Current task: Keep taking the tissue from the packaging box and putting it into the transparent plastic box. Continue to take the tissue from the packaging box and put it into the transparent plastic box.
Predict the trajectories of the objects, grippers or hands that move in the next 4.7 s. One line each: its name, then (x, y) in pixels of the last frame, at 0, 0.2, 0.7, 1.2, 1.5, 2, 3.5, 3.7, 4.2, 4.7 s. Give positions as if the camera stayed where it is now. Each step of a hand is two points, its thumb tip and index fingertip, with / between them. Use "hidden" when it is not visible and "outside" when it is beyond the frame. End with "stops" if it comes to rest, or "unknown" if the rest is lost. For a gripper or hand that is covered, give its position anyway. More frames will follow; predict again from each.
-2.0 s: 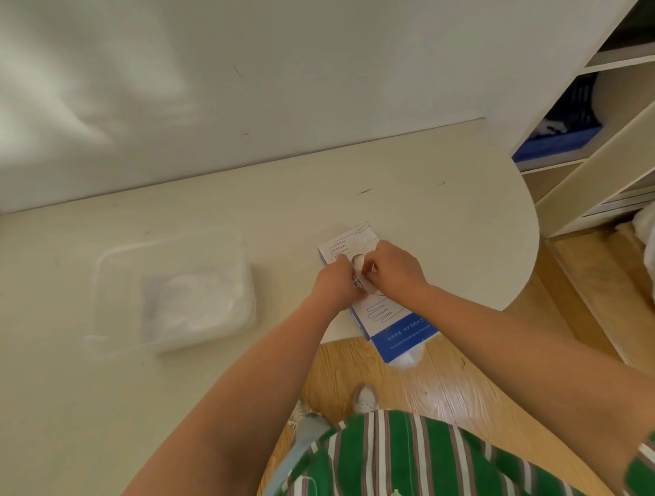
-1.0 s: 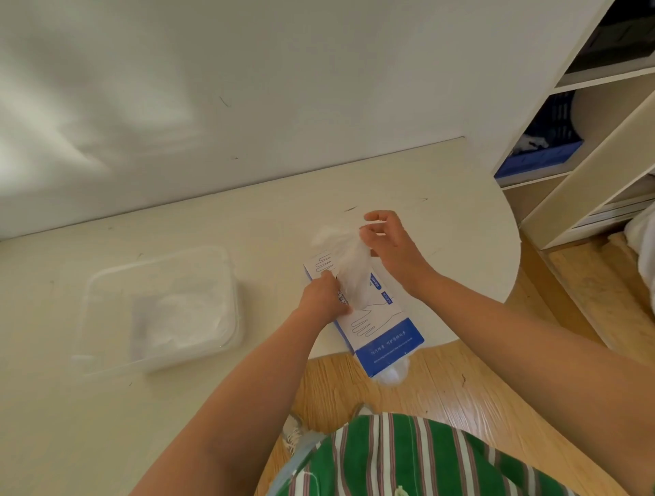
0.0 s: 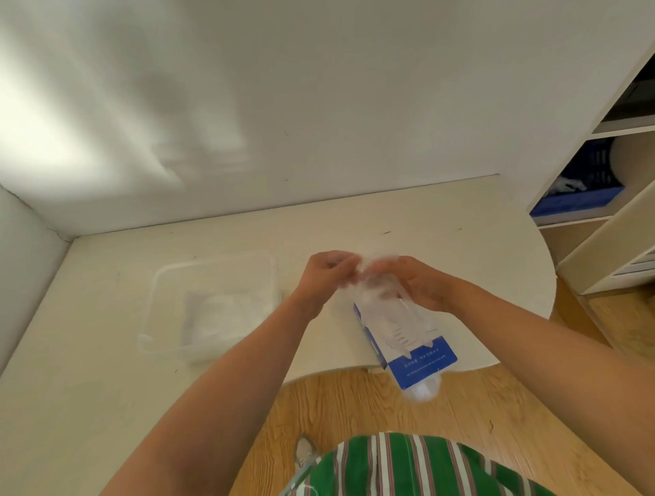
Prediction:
thin translucent plastic glove: (384, 302) (352, 290) (283, 317) (227, 315) (229, 314) (235, 318) hidden hidden hidden hidden
thin translucent plastic glove: hidden hidden hidden hidden hidden hidden (378, 300) (386, 303) (383, 281) (362, 266)
left hand: (358, 256)/(362, 265) (320, 255)/(332, 258) (246, 278)/(251, 286) (198, 294)/(197, 302) (195, 297)/(199, 284) (216, 341)/(209, 305) (384, 317)/(365, 299) (383, 318)/(366, 299) (376, 315)/(363, 293) (349, 242)/(352, 255)
right hand: (368, 265)/(359, 278) (356, 243)/(356, 259) (248, 273)/(253, 277) (219, 313)/(211, 295) (228, 336)/(221, 305) (250, 329)/(245, 292) (381, 300)/(380, 304) (385, 293)/(386, 293) (379, 278)/(389, 275) (361, 267)/(351, 251)

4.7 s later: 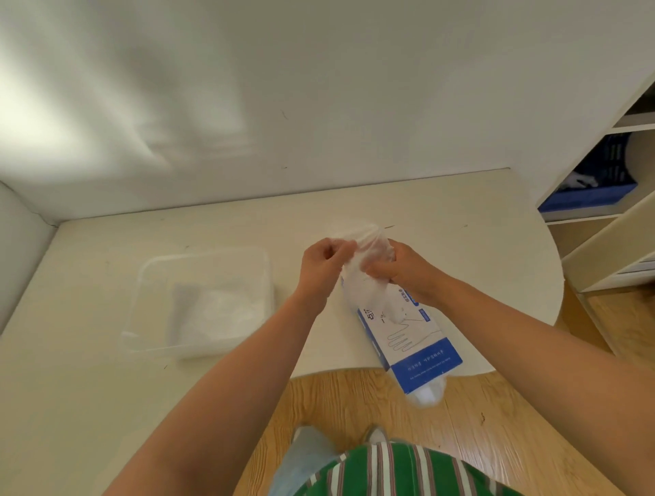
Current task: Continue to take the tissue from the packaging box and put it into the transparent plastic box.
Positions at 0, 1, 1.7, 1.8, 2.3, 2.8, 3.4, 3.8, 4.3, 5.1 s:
thin translucent plastic glove: (364, 266) (222, 282) (220, 294) (222, 296) (217, 310) (223, 314) hidden hidden hidden hidden
left hand: (352, 241)/(353, 253) (190, 256)/(211, 244) (176, 277)/(179, 281) (172, 281)/(176, 283) (173, 302)/(177, 285) (211, 338)/(206, 298) (238, 249)/(241, 250) (355, 289)/(358, 279) (380, 316)/(368, 284) (364, 256)/(365, 266)
right hand: (363, 267)/(352, 250) (239, 244)/(236, 244) (240, 266)/(235, 257) (242, 251)/(236, 238) (219, 331)/(215, 293) (229, 335)/(220, 288) (257, 246)/(251, 250) (380, 289)/(378, 285) (398, 253)/(398, 262) (384, 230)/(380, 255)

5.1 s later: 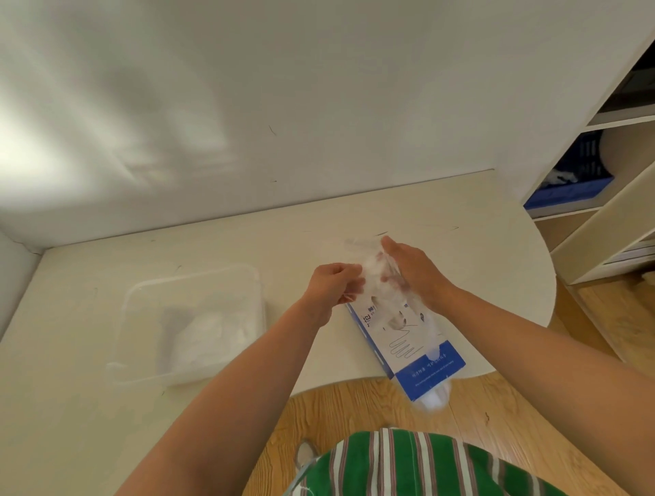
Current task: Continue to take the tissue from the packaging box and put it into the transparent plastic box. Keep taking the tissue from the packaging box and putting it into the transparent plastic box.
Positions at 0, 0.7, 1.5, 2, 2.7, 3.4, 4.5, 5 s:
thin translucent plastic glove: (389, 288) (320, 277) (216, 318) (197, 337) (219, 332) (219, 331) hidden hidden
left hand: (360, 265)/(361, 275) (295, 259)/(290, 262) (179, 275)/(195, 305) (164, 290)/(178, 315) (201, 334)/(202, 317) (201, 364)/(197, 310) (241, 270)/(244, 271) (379, 316)/(372, 295)
right hand: (378, 238)/(375, 262) (341, 240)/(325, 267) (229, 289)/(219, 274) (166, 306)/(149, 319) (225, 352)/(215, 305) (242, 348)/(245, 350) (261, 278)/(255, 279) (384, 311)/(376, 298)

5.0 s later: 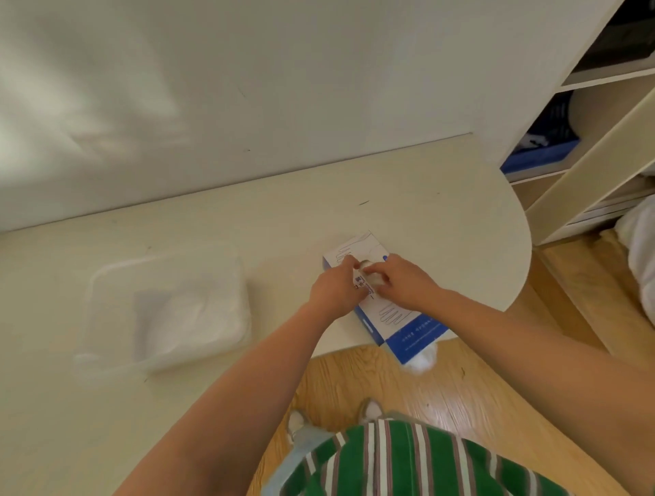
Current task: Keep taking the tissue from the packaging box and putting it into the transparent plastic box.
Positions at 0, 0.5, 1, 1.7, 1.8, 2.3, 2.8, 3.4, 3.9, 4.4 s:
thin translucent plastic glove: (372, 278) (375, 280) (376, 249) (302, 285) (286, 291) (238, 286) (187, 314) (192, 312) stops
left hand: (366, 286)/(358, 265) (368, 299)/(356, 267) (344, 262)/(346, 257) (294, 254)/(308, 234) (280, 256)/(294, 228) (178, 273)/(195, 268) (154, 268)/(148, 279) (141, 277)/(151, 281) (149, 300)/(151, 282) (181, 344)/(174, 294)
right hand: (371, 281)/(361, 268) (369, 266)/(370, 267) (392, 217)/(389, 219) (328, 211)/(322, 244) (307, 216)/(307, 267) (232, 239)/(236, 240) (188, 286)/(197, 293) (181, 266)/(189, 239) (199, 330)/(185, 297) (199, 327)/(192, 282)

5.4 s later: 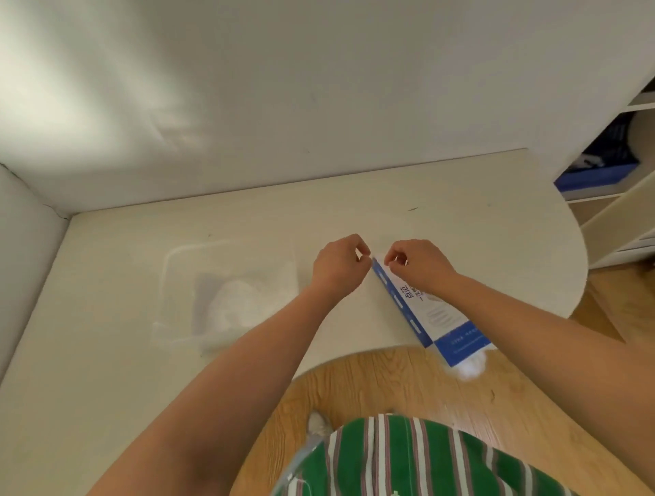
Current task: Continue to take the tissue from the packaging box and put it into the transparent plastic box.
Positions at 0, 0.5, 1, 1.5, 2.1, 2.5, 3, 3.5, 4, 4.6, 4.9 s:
thin translucent plastic glove: hidden (423, 286) (438, 283) (430, 264) (380, 235) (309, 262) (244, 295) (242, 299) (250, 298) (248, 299) hidden
left hand: (362, 255)/(366, 252) (420, 297)/(402, 283) (419, 302)/(399, 282) (413, 302)/(398, 283) (363, 220)/(362, 233) (288, 252)/(297, 246) (213, 265)/(216, 271) (198, 275)/(205, 272) (230, 295)/(236, 277) (230, 290)/(229, 284) (254, 232)/(255, 238)
right hand: (393, 262)/(386, 263) (422, 281)/(411, 276) (429, 263)/(434, 263) (432, 262)/(435, 244) (378, 226)/(370, 202) (302, 228)/(307, 233) (251, 275)/(245, 261) (210, 263)/(204, 258) (252, 322)/(245, 280) (247, 294)/(242, 273) (278, 229)/(269, 233)

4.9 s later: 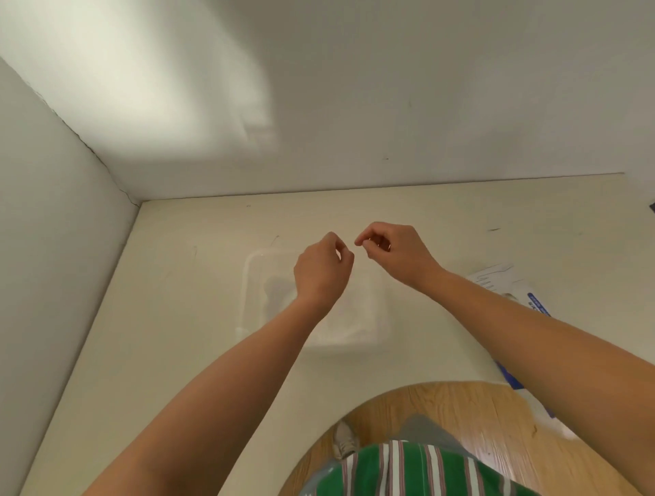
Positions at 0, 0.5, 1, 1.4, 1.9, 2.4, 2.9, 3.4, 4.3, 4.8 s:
thin translucent plastic glove: hidden hidden (516, 313) (548, 268) (538, 283) (493, 298) (427, 300) (336, 299) (319, 312) (336, 315)
left hand: (342, 244)/(341, 250) (495, 300)/(493, 296) (507, 326)/(489, 304) (500, 302)/(491, 300) (498, 224)/(510, 262) (433, 274)/(453, 235) (394, 258)/(389, 272) (276, 278)/(281, 277) (302, 340)/(300, 283) (326, 248)/(318, 243)
right hand: (369, 243)/(359, 247) (522, 304)/(513, 307) (511, 300)/(517, 305) (559, 231)/(560, 233) (516, 248)/(518, 242) (470, 252)/(460, 266) (393, 262)/(384, 244) (341, 253)/(338, 229) (330, 340)/(330, 280) (343, 258)/(338, 262)

